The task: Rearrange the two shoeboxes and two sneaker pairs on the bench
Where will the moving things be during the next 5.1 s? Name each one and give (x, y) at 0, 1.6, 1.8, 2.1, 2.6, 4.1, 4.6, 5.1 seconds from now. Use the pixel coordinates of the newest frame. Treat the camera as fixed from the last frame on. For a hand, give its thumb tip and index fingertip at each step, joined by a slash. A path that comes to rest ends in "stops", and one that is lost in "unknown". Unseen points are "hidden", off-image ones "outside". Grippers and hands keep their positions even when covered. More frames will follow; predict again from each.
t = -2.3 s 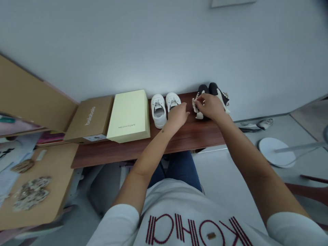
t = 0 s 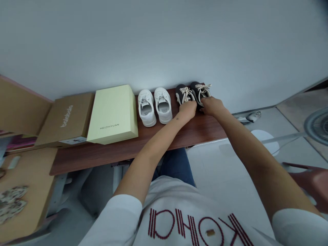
brown cardboard shoebox: (67, 121) (67, 121) (67, 121) (67, 121) (67, 121) (46, 121) (73, 111) (78, 129)
black and cream sneaker: (201, 95) (195, 99) stops
left hand: (194, 113)/(194, 107) (92, 143)/(93, 132) (112, 142)/(90, 126) (126, 138)/(121, 123) (106, 134)/(102, 129) (6, 146)/outside (56, 128)/(62, 126) (68, 145)/(56, 139)
right hand: (201, 110)/(202, 104) (132, 128)/(137, 121) (125, 134)/(128, 127) (137, 125)/(133, 126) (129, 134)/(140, 122) (81, 135)/(90, 131) (84, 122)/(92, 122) (99, 164)/(102, 161)

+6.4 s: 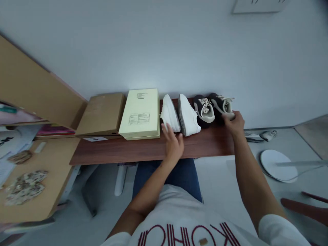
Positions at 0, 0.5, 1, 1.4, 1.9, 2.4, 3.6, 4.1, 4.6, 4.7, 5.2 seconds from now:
brown cardboard shoebox: (101, 116) (101, 116) (101, 116) (101, 116) (101, 116) (101, 116) (102, 117) (102, 118) (102, 117) (102, 117) (76, 106)
white sneaker: (188, 116) (188, 116) (188, 116) (190, 115) (189, 108) (183, 112) stops
black and cream sneaker: (204, 111) (209, 107) (210, 118) stops
left hand: (187, 134)/(176, 121) (220, 112)/(220, 113) (183, 134)/(174, 121) (183, 126)/(173, 113) (185, 137)/(180, 122) (83, 144)/(75, 140) (65, 127)/(87, 124) (65, 126)/(85, 122) (67, 127)/(82, 122) (67, 127)/(83, 122) (30, 121)/(50, 116)
right hand: (225, 115)/(230, 114) (231, 117)/(239, 116) (211, 136)/(217, 125) (193, 136)/(191, 121) (187, 130)/(190, 117) (119, 142)/(124, 127) (108, 120)/(128, 119) (108, 119)/(127, 119) (110, 120)/(124, 118) (109, 122)/(121, 118) (103, 124)/(117, 115)

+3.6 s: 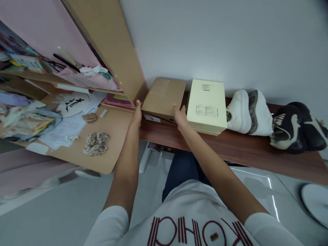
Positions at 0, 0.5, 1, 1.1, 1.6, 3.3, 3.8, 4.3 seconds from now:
brown cardboard shoebox: (164, 100) (164, 100) (164, 100) (164, 100) (155, 83) (161, 89) (158, 97) (158, 99)
left hand: (135, 101)/(146, 103) (136, 100)/(145, 100) (137, 101)/(143, 100) (137, 101)/(144, 99) (125, 88)/(134, 88) (136, 100)/(138, 99) (137, 101)/(136, 101) (136, 103)/(134, 101)
right hand: (174, 104)/(184, 107) (174, 103)/(184, 107) (174, 104)/(181, 105) (173, 106)/(178, 105) (170, 106)/(177, 101) (177, 100)/(179, 95) (173, 104)/(170, 103) (171, 107)/(174, 107)

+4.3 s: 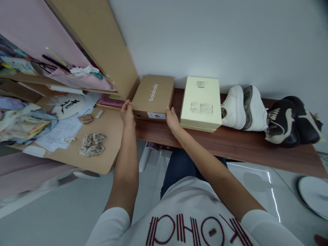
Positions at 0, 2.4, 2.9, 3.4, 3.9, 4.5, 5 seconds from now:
pale yellow shoebox: (201, 104) (202, 96) (195, 99) (193, 101) stops
white sneaker: (255, 109) (255, 109) (255, 109) (255, 109) (255, 109) (254, 109) (248, 108)
left hand: (130, 102)/(129, 100) (181, 114)/(183, 114) (174, 107)/(172, 104) (176, 109)/(174, 105) (190, 110)/(181, 100) (231, 118)/(227, 107) (233, 119)/(227, 117)
right hand: (166, 105)/(169, 105) (220, 107)/(221, 97) (217, 115)/(214, 108) (212, 115)/(203, 113) (227, 113)/(223, 109) (274, 116)/(267, 112) (246, 121)/(252, 117)

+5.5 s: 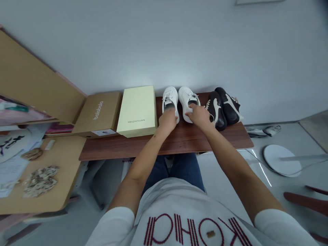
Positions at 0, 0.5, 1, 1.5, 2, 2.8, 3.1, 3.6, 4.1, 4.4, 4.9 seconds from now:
white sneaker: (170, 103) (167, 108) (167, 107) (172, 110) stops
black and cream sneaker: (216, 111) (216, 111) (216, 111) (214, 110) (214, 110) (208, 104) (211, 104) (219, 103) (219, 103) (213, 103) (210, 106)
black and cream sneaker: (230, 107) (230, 107) (230, 107) (230, 107) (229, 106) (226, 101) (226, 102) (228, 105) (228, 105) (229, 101) (226, 105)
left hand: (176, 119)/(175, 113) (173, 119)/(174, 117) (175, 115)/(175, 112) (204, 116)/(203, 107) (219, 130)/(212, 128) (211, 121)/(211, 118) (215, 118)/(215, 115) (225, 109)/(224, 102) (208, 153)/(208, 142) (219, 113)/(215, 111) (201, 128)/(195, 118)

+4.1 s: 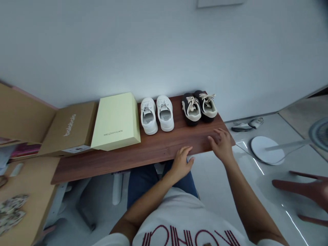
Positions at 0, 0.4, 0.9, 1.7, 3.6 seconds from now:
brown cardboard shoebox: (70, 129) (70, 129) (70, 129) (70, 129) (49, 131)
left hand: (193, 156)/(193, 146) (200, 114)/(197, 112) (183, 132)/(176, 122) (161, 148)/(154, 137) (23, 153)/(19, 142)
right hand: (209, 136)/(213, 128) (209, 109)/(216, 106) (218, 119)/(228, 112) (181, 144)/(188, 132) (88, 144)/(97, 137)

